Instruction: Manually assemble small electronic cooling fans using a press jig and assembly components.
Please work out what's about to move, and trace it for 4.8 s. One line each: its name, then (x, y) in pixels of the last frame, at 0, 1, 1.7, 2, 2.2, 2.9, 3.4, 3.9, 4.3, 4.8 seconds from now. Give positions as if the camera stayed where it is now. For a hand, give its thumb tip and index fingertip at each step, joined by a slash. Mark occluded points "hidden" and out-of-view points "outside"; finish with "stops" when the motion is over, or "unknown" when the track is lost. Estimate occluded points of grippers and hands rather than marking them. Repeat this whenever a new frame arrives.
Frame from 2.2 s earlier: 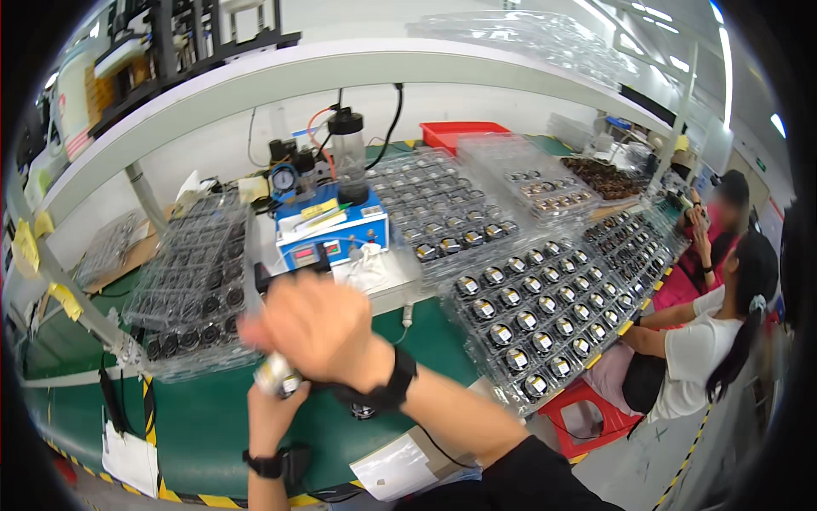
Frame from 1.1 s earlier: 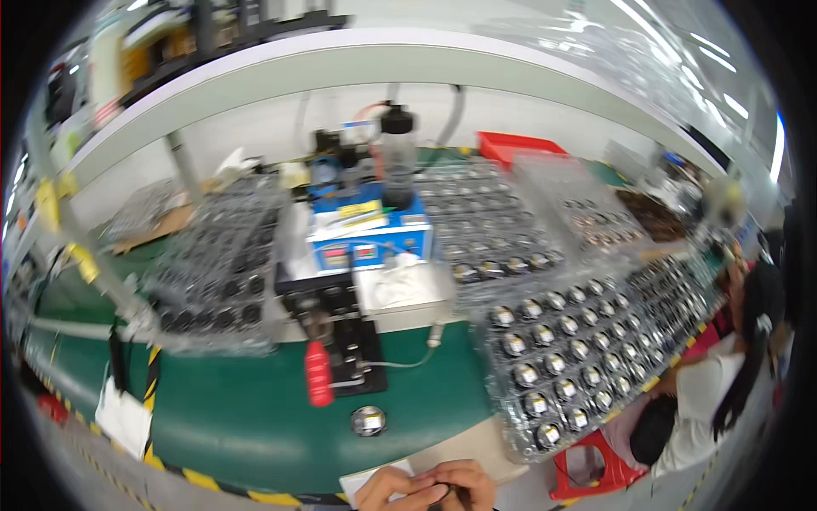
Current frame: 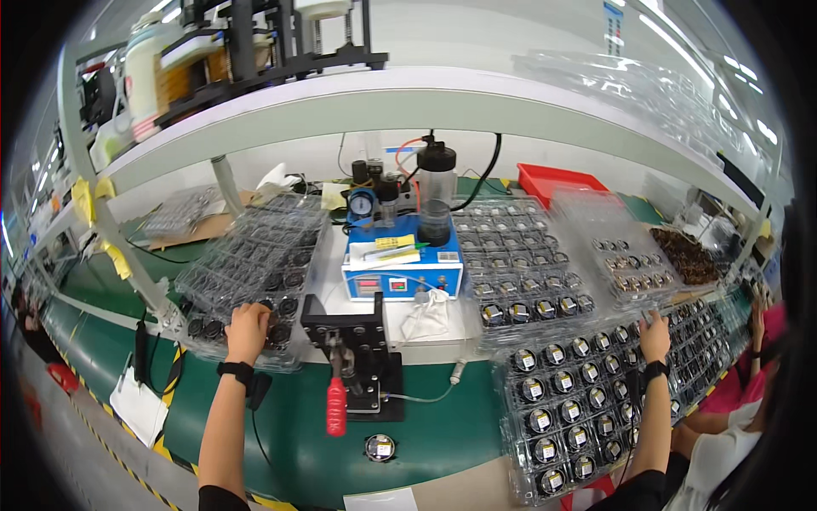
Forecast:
clear plastic blister tray: (249, 271) (285, 367) (591, 405) (588, 396) (587, 394) (593, 385) stops
metal tweezers: hidden hidden hidden hidden hidden outside outside (462, 397) (456, 372) hidden
cardboard sheet with white label paper: (428, 494) (428, 494) (428, 494) (428, 494) (428, 494) (428, 502) (431, 487) (422, 496) (399, 493) (399, 493)
left hand: (271, 320)/(262, 310) (208, 473)/(206, 469) outside/(556, 499) (557, 497)/(576, 484) (550, 497)/(571, 484) outside/(447, 502) outside/(442, 494) outside/(425, 490) (323, 424)/(321, 421) (379, 451)/(380, 428)
right hand: (643, 325)/(650, 315) (506, 477)/(495, 460) (637, 478)/(651, 458) (644, 456)/(658, 431) (640, 457)/(655, 429) outside/(504, 506) outside/(483, 496) (428, 409)/(435, 399) (421, 375)/(429, 371) (413, 402)/(414, 408)

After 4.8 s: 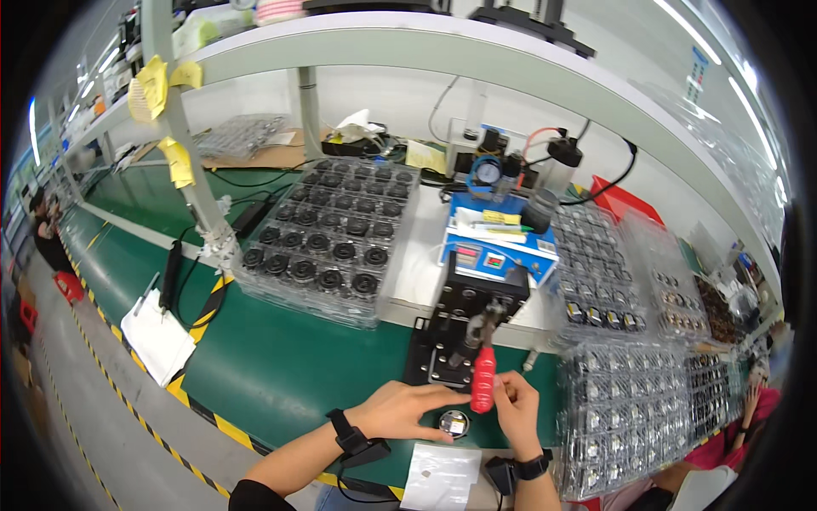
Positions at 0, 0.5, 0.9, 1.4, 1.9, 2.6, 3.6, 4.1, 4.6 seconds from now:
stack of round fan assemblies: hidden hidden (262, 255) (282, 260) (316, 253) (330, 267) (304, 266) (303, 262) (331, 259)
left hand: (454, 425)/(460, 401) (251, 254)/(262, 241) (252, 267)/(261, 246) (275, 277)/(283, 253) (314, 274)/(308, 247) (331, 290)/(320, 259) (314, 279)/(289, 256) (304, 287)/(294, 257) (312, 281)/(331, 250)

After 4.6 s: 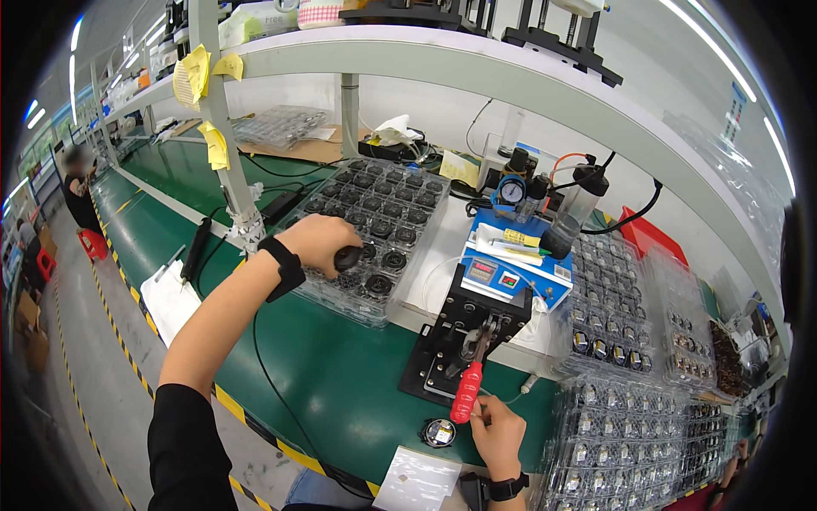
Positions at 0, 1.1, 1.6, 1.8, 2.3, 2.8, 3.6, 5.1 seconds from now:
stack of round fan assemblies: (347, 258) (380, 278) (379, 286) (378, 284) (379, 346) (376, 376) (376, 373) (371, 390)
metal tweezers: hidden hidden hidden hidden (406, 433) (380, 394) hidden (369, 396)
left hand: (326, 277)/(348, 250) (363, 298)/(388, 273) (363, 299)/(388, 279) (359, 298)/(387, 278) (375, 371)/(400, 336) (374, 392)/(403, 365) (373, 343)/(405, 353) (382, 333)/(411, 374)

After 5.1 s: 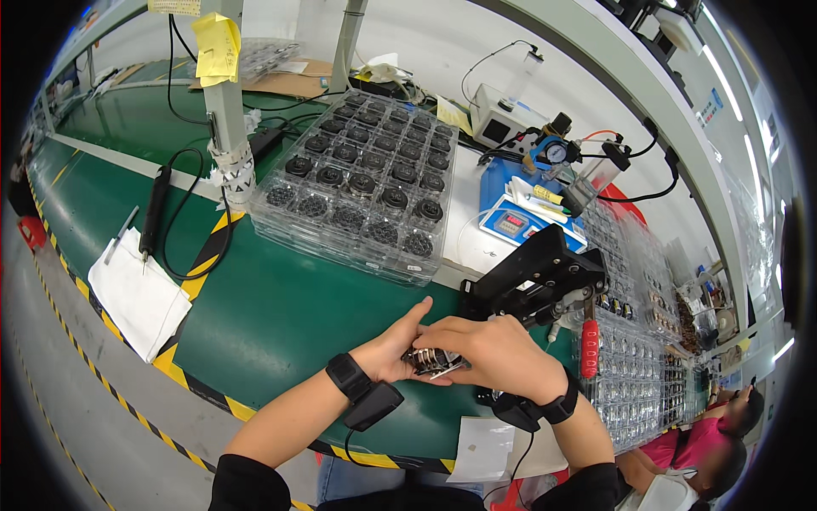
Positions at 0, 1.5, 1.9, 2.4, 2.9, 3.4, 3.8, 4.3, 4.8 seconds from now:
red press lever handle: (588, 349) (588, 349) (588, 349) (588, 349) (588, 349) (588, 349) (587, 344) (631, 320) hidden
stack of round fan assemblies: (431, 362) (409, 321) stops
round fan assembly: hidden hidden hidden (422, 312) (468, 350) (462, 351) (454, 364) (447, 357) (461, 338)
metal tweezers: (447, 370) (402, 322) (431, 347) (477, 383) (530, 424) (592, 395) (560, 386) (589, 271) (595, 163)
left hand: (428, 294)/(456, 335) (410, 282)/(417, 300) (411, 306)/(405, 288) (417, 336)/(422, 295) (461, 379)/(476, 325) (459, 383)/(470, 332) (455, 388)/(457, 350) (453, 378)/(450, 343) (473, 351)/(466, 317)
right hand: (450, 374)/(427, 342) (417, 337)/(410, 305) (445, 386)/(441, 340) outside (530, 423)/(505, 418) (576, 389)/(574, 382) (549, 336)/(578, 333) (615, 276)/(621, 303) (600, 174)/(591, 190)

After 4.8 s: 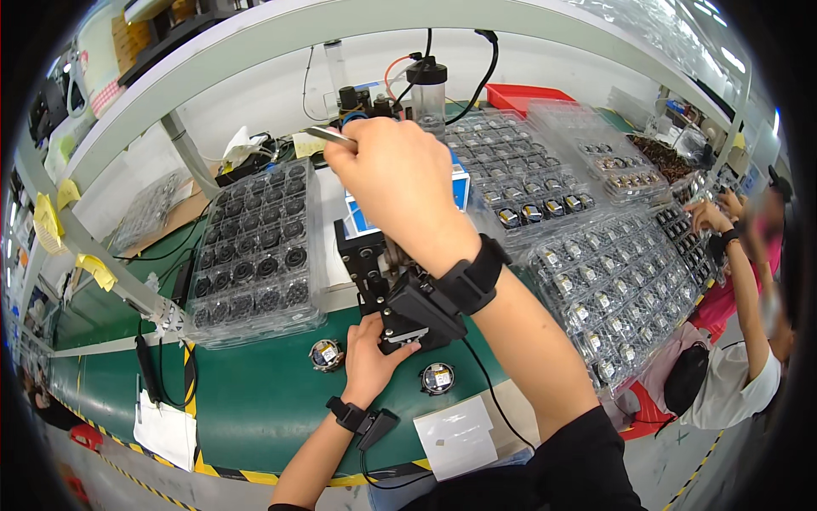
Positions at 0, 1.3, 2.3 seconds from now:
round fan assembly: (393, 342) (387, 370) (419, 393)
metal tweezers: (329, 135) (414, 390) hidden
left hand: (412, 347)/(388, 321) (389, 370)/(389, 356) (414, 398)/(405, 377)
right hand: (337, 142)/(356, 157) (413, 382)/(428, 363) (435, 400)/(443, 390)

